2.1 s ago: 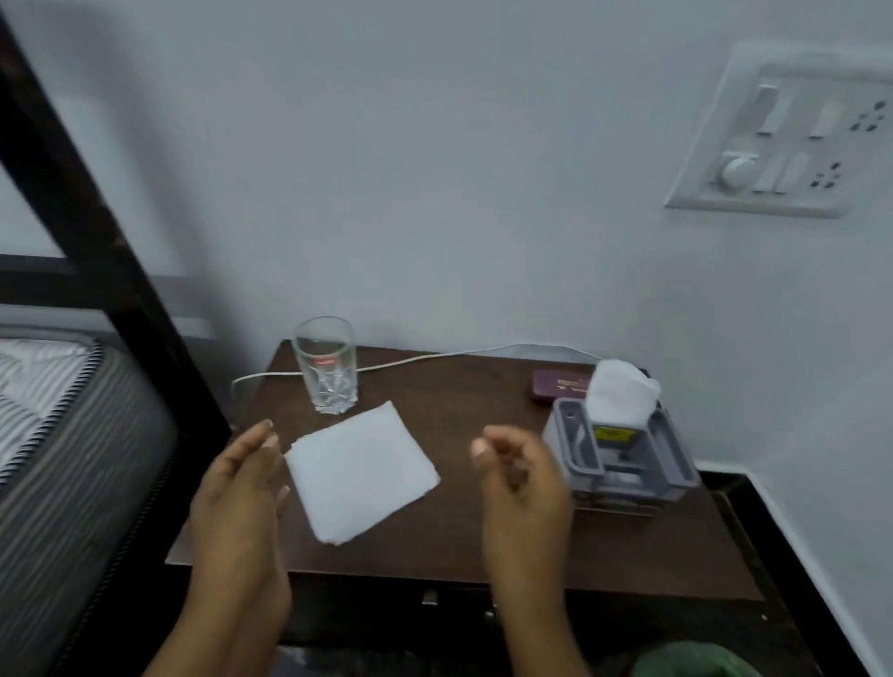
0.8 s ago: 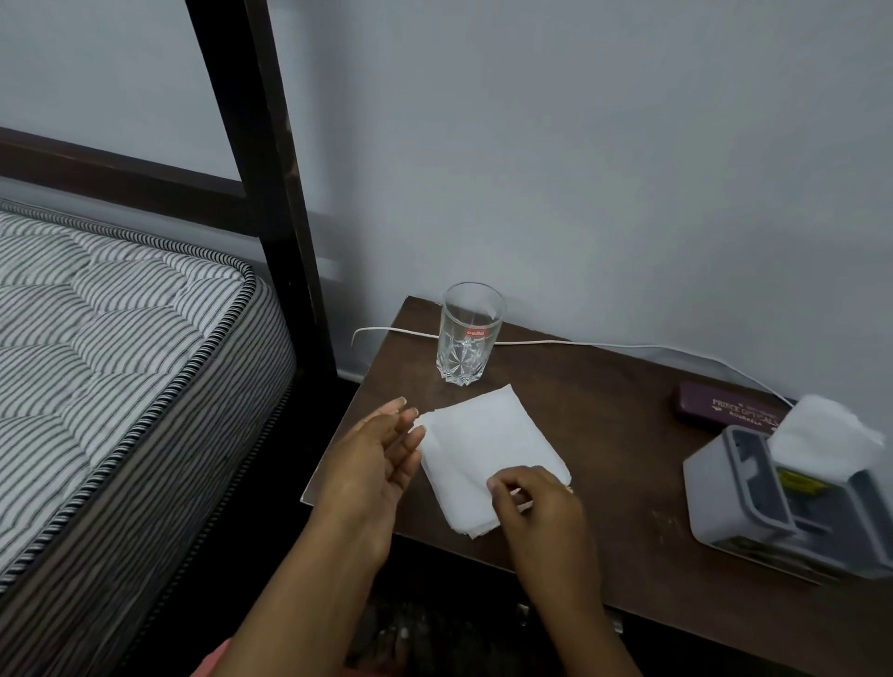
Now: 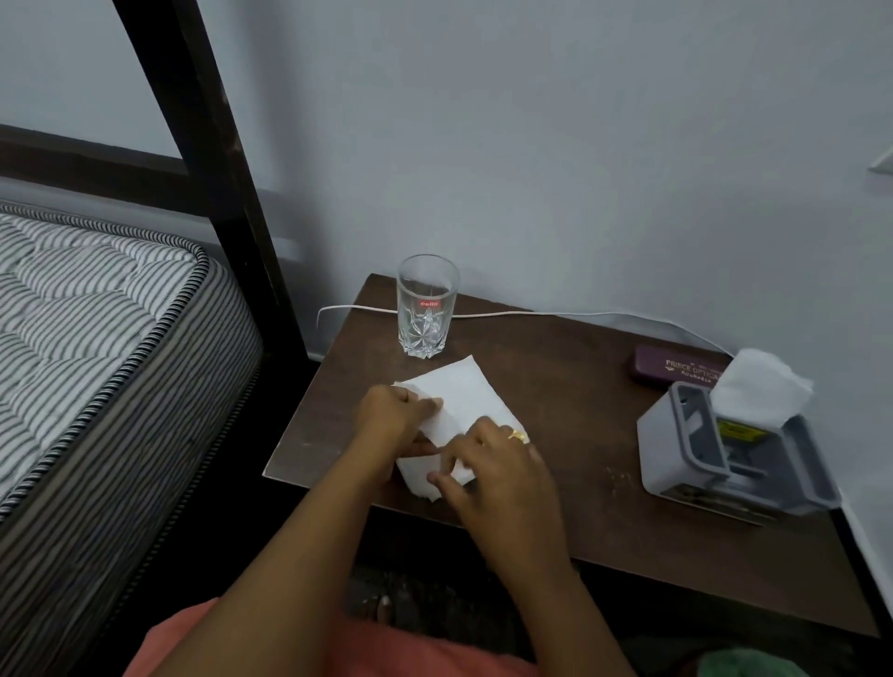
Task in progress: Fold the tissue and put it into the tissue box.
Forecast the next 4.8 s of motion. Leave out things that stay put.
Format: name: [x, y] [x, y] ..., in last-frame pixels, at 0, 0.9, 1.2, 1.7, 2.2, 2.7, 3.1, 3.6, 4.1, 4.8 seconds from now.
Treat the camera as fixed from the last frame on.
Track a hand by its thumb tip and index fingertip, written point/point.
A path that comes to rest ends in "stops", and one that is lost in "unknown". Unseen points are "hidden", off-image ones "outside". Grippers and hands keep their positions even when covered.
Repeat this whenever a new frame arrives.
white paper tissue: [459, 405] [451, 410] [450, 408] [460, 410] [593, 422] [536, 482] [535, 476] [557, 446] [613, 425] [656, 426]
left hand: [441, 401]/[432, 415] [420, 391]/[418, 411] [414, 356]/[438, 446] [443, 396]/[436, 392] [555, 393]/[566, 393] [513, 438]/[517, 443] [501, 448]/[505, 439] [528, 435]/[531, 383] [581, 449]/[589, 368] [663, 472]/[620, 370]
right hand: [428, 478]/[442, 464] [457, 442]/[449, 442] [464, 430]/[458, 428] [509, 409]/[512, 453] [755, 392]/[625, 380] [572, 470]/[554, 454] [569, 460]/[563, 448] [563, 447]/[560, 471] [581, 442]/[555, 434] [622, 408]/[584, 423]

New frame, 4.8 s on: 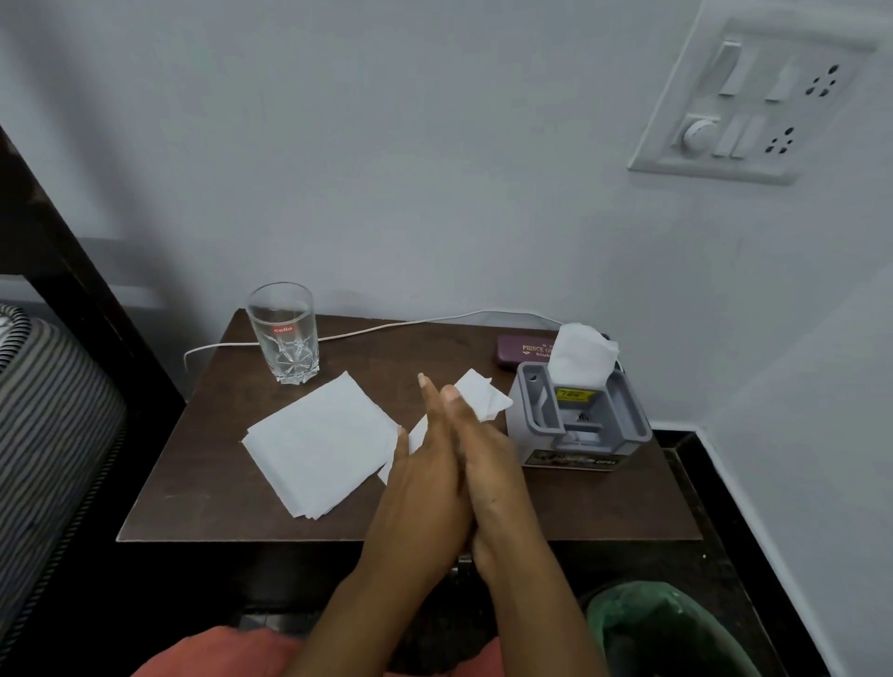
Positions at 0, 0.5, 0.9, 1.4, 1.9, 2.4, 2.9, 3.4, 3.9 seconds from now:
white paper tissue: [472, 402] [506, 467] [559, 404] [611, 372] [592, 374] [588, 382] stops
left hand: [489, 440]/[437, 359] [484, 416]/[496, 427] [552, 382]/[550, 380] [609, 347]/[606, 336] [596, 351]/[589, 344] [592, 358]/[583, 355] [580, 369]/[569, 374] [575, 383]/[563, 377] [570, 383]/[558, 369]
right hand: [442, 392]/[416, 412] [507, 426]/[490, 434] [545, 442]/[537, 426] [594, 389]/[614, 377] [580, 400]/[592, 396] [581, 403]/[587, 404] [589, 402]/[594, 406] [584, 405]/[592, 410] [590, 392]/[600, 393]

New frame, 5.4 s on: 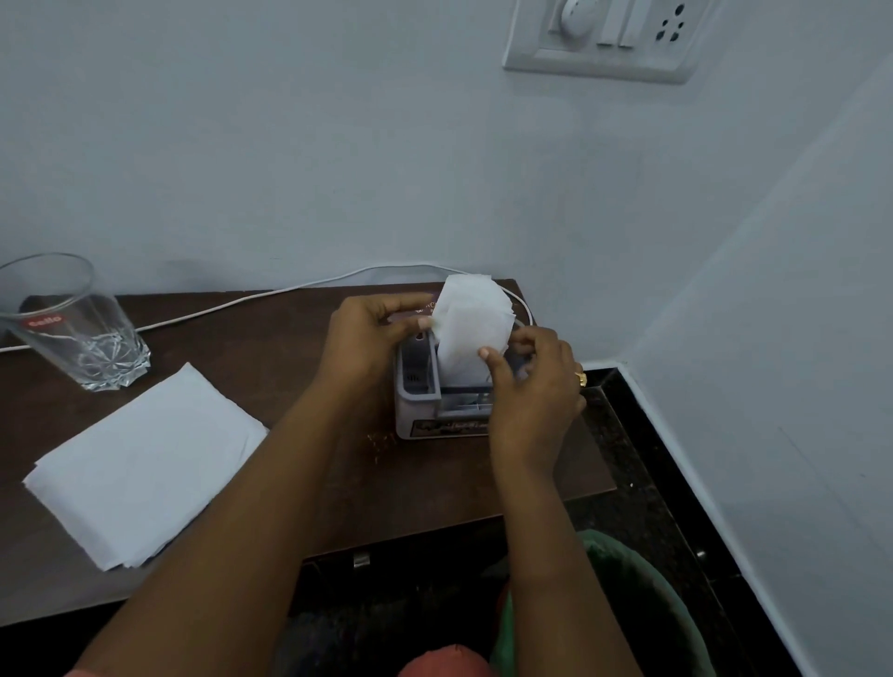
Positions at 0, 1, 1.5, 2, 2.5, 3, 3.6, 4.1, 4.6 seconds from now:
white paper tissue: [142, 465] [142, 465] [144, 456] [160, 449] [186, 445] [164, 466] [181, 444] [190, 454] [200, 452]
left hand: [428, 320]/[435, 294] outside [84, 467]/[96, 480] [100, 449]/[141, 461] [63, 445]/[143, 460] [146, 490]/[104, 475] [100, 437]/[129, 467] [131, 468]/[138, 480] [150, 474]/[134, 484]
right hand: [482, 343]/[510, 336] [185, 407]/[189, 385] [173, 482]/[141, 463] [91, 540]/[97, 500] [95, 512]/[97, 521] [167, 434]/[149, 427] [139, 527]/[125, 525] [251, 476]/[235, 463] [274, 462]/[249, 454]

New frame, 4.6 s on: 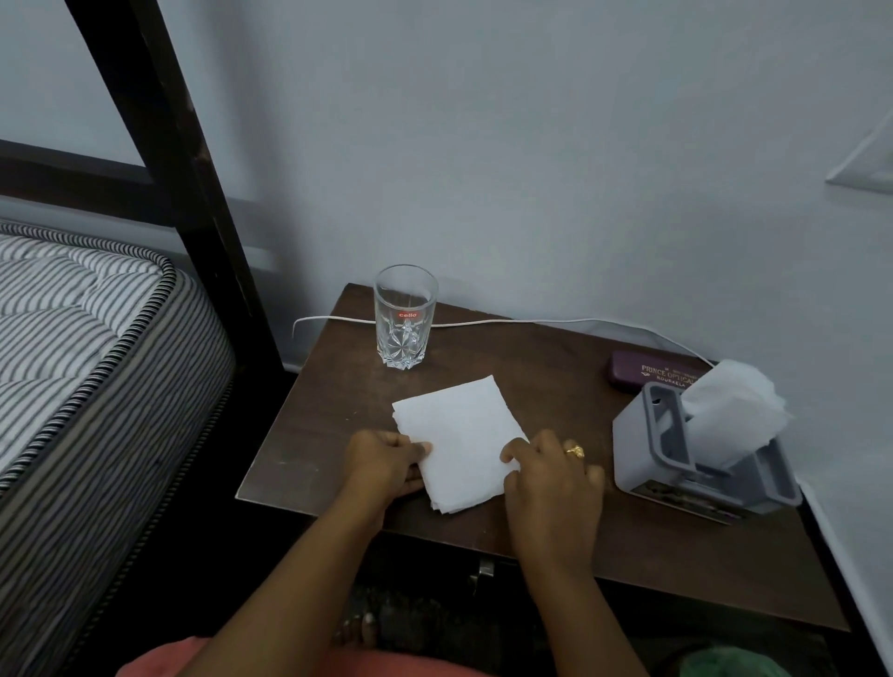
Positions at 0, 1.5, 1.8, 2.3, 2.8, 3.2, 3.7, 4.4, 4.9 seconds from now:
white paper tissue: [460, 441] [500, 439] [500, 427] [505, 446] [502, 450] [500, 443] [648, 443] [775, 433] [751, 444]
left hand: [429, 446]/[423, 451] [474, 403]/[480, 406] [460, 409]/[470, 394] [443, 401]/[478, 401] [488, 425]/[489, 411] [484, 419]/[490, 402] [625, 418]/[620, 416] [751, 422]/[754, 408] [730, 428]/[723, 416]
right hand: [525, 472]/[505, 458] [531, 440]/[516, 424] [532, 439]/[525, 412] [543, 453]/[547, 455] [543, 445]/[546, 447] [539, 426]/[547, 399] [610, 469]/[658, 388] [740, 476]/[751, 470] [720, 469]/[730, 454]

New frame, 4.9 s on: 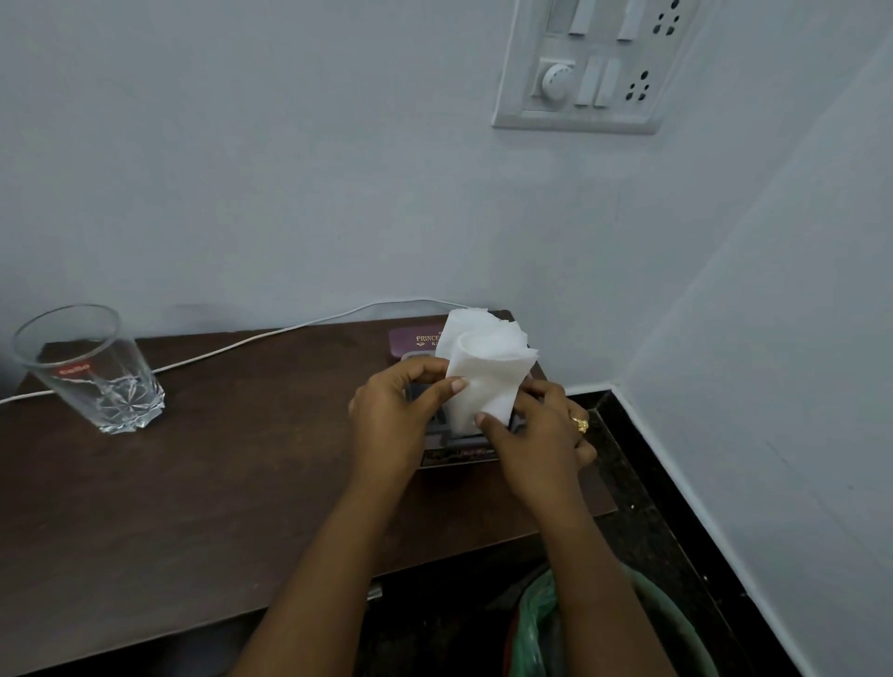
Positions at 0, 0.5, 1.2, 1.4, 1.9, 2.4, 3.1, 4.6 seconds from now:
white paper tissue: [487, 384] [488, 390] [482, 397] [482, 397] [481, 398] [480, 397] [483, 398] [304, 340]
grey plastic tissue holder: [462, 433] [462, 433] [462, 433] [462, 433] [462, 433] [462, 433] [462, 433] [317, 376]
left hand: [461, 376]/[456, 366] [463, 390]/[456, 378] [459, 389]/[453, 380] [458, 390]/[453, 383] [463, 396]/[453, 390] [469, 405]/[455, 390] [465, 409]/[459, 392] [258, 358]/[276, 336]
right hand: [478, 415]/[487, 397] [483, 412]/[490, 408] [491, 399]/[496, 392] [490, 401]/[498, 399] [479, 413]/[487, 400] [480, 417]/[487, 401] [477, 421]/[489, 402] [367, 342]/[385, 335]

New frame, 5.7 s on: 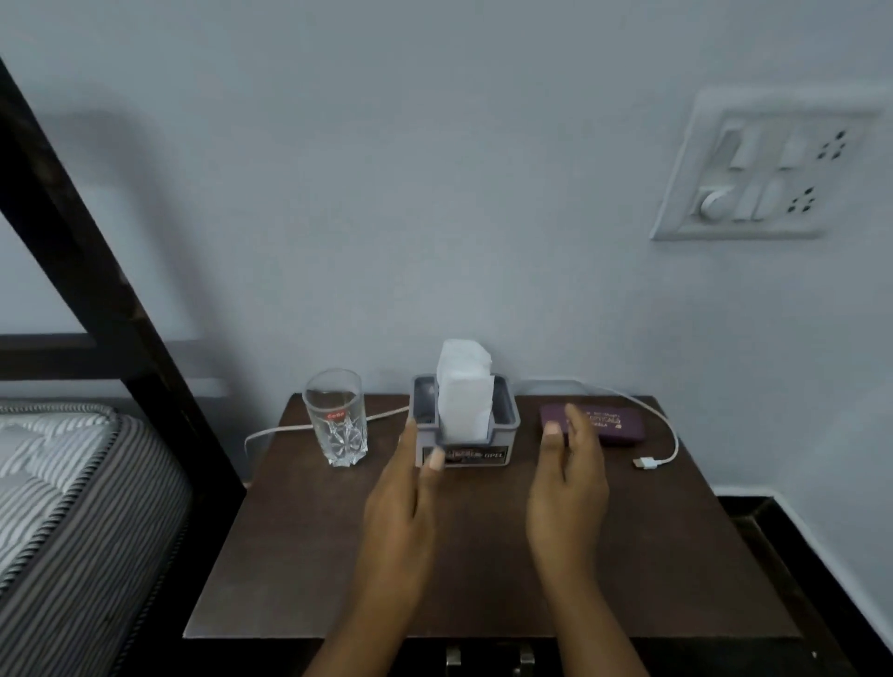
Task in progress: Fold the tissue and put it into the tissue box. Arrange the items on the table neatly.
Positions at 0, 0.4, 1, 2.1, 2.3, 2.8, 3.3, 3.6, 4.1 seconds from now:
grey plastic tissue holder: [465, 426] [465, 426] [465, 426] [465, 426] [465, 426] [465, 426] [452, 419] [431, 416] [427, 421]
clear drinking glass: [336, 417] [336, 417] [336, 417] [407, 485] [457, 491] [459, 499] stops

